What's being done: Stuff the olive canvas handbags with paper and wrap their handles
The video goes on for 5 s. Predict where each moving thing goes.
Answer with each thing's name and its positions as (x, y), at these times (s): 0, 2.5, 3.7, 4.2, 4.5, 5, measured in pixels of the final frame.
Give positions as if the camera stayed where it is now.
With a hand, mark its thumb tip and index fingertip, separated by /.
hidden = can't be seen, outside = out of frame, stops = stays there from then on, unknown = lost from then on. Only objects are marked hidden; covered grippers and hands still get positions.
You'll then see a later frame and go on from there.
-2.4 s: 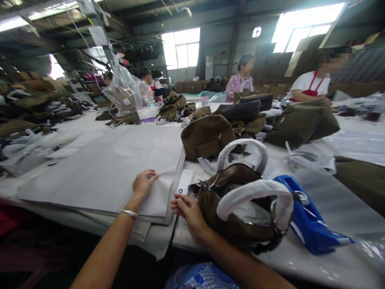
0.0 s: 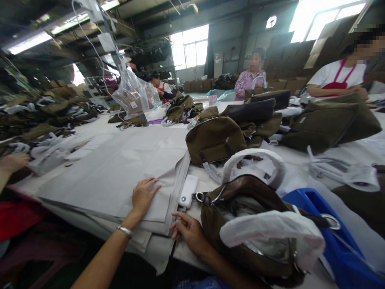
olive canvas handbag with white-wrapped handles: (250, 231) (250, 231) (246, 228) (240, 223) (238, 220) (233, 217)
sheet of white stuffing paper: (123, 173) hidden hidden hidden hidden outside

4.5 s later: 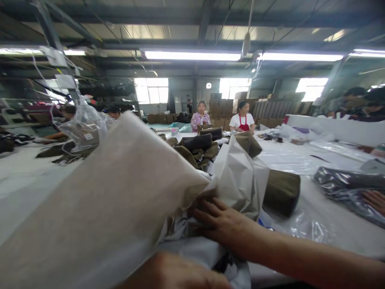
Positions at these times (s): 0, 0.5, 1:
sheet of white stuffing paper: (156, 213) (189, 232) (195, 240)
left hand: outside (173, 235)/(190, 217) (170, 221)/(166, 230)
right hand: (206, 238)/(192, 232) (225, 255)/(204, 247) (224, 252)/(196, 246)

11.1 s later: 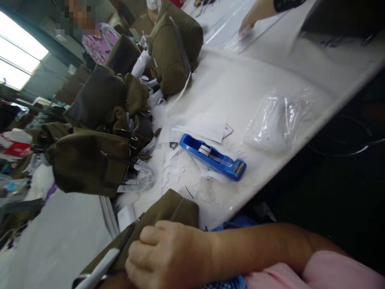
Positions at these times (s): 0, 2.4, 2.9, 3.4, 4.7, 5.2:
olive canvas handbag with white-wrapped handles: (141, 237) (111, 288) outside (112, 284) (112, 279) (145, 246)
right hand: (128, 269)/(139, 269) (115, 227)/(124, 214) (113, 221)/(126, 214) (127, 215)/(142, 201) (138, 223)/(152, 196) (152, 243)/(160, 215)

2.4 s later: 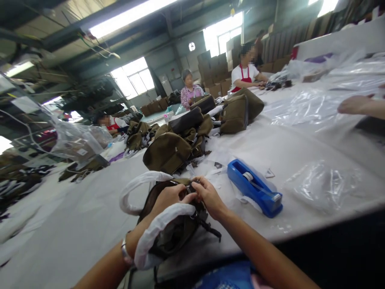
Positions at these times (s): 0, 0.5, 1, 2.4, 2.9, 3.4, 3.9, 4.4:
olive canvas handbag with white-wrapped handles: (171, 218) (173, 221) (172, 218) (169, 217) (184, 217) (184, 219) (184, 219) (180, 222)
left hand: (192, 193)/(187, 199) (185, 194)/(182, 203) (153, 214)/(152, 220) (115, 221)/(118, 228) (139, 228)/(153, 214) (141, 243)/(137, 240) (172, 214)/(151, 201) (167, 207)/(166, 193)
right hand: (193, 183)/(192, 182) (194, 179)/(195, 182) (203, 179)/(206, 180) (206, 186)/(211, 181) (205, 206)/(202, 201) (216, 212)/(220, 195) (214, 215)/(212, 204) (193, 203)/(189, 196)

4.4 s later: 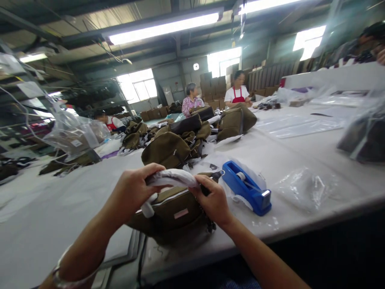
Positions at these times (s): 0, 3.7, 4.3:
olive canvas handbag with white-wrapped handles: (174, 213) (176, 220) (173, 220)
white wrapping strip with serrated edge: hidden (196, 199) (183, 219)
left hand: (168, 184)/(167, 174) (190, 196)/(182, 167) (190, 197)/(182, 165)
right hand: (191, 187)/(188, 179) (214, 262)/(208, 280) (201, 200)/(184, 212)

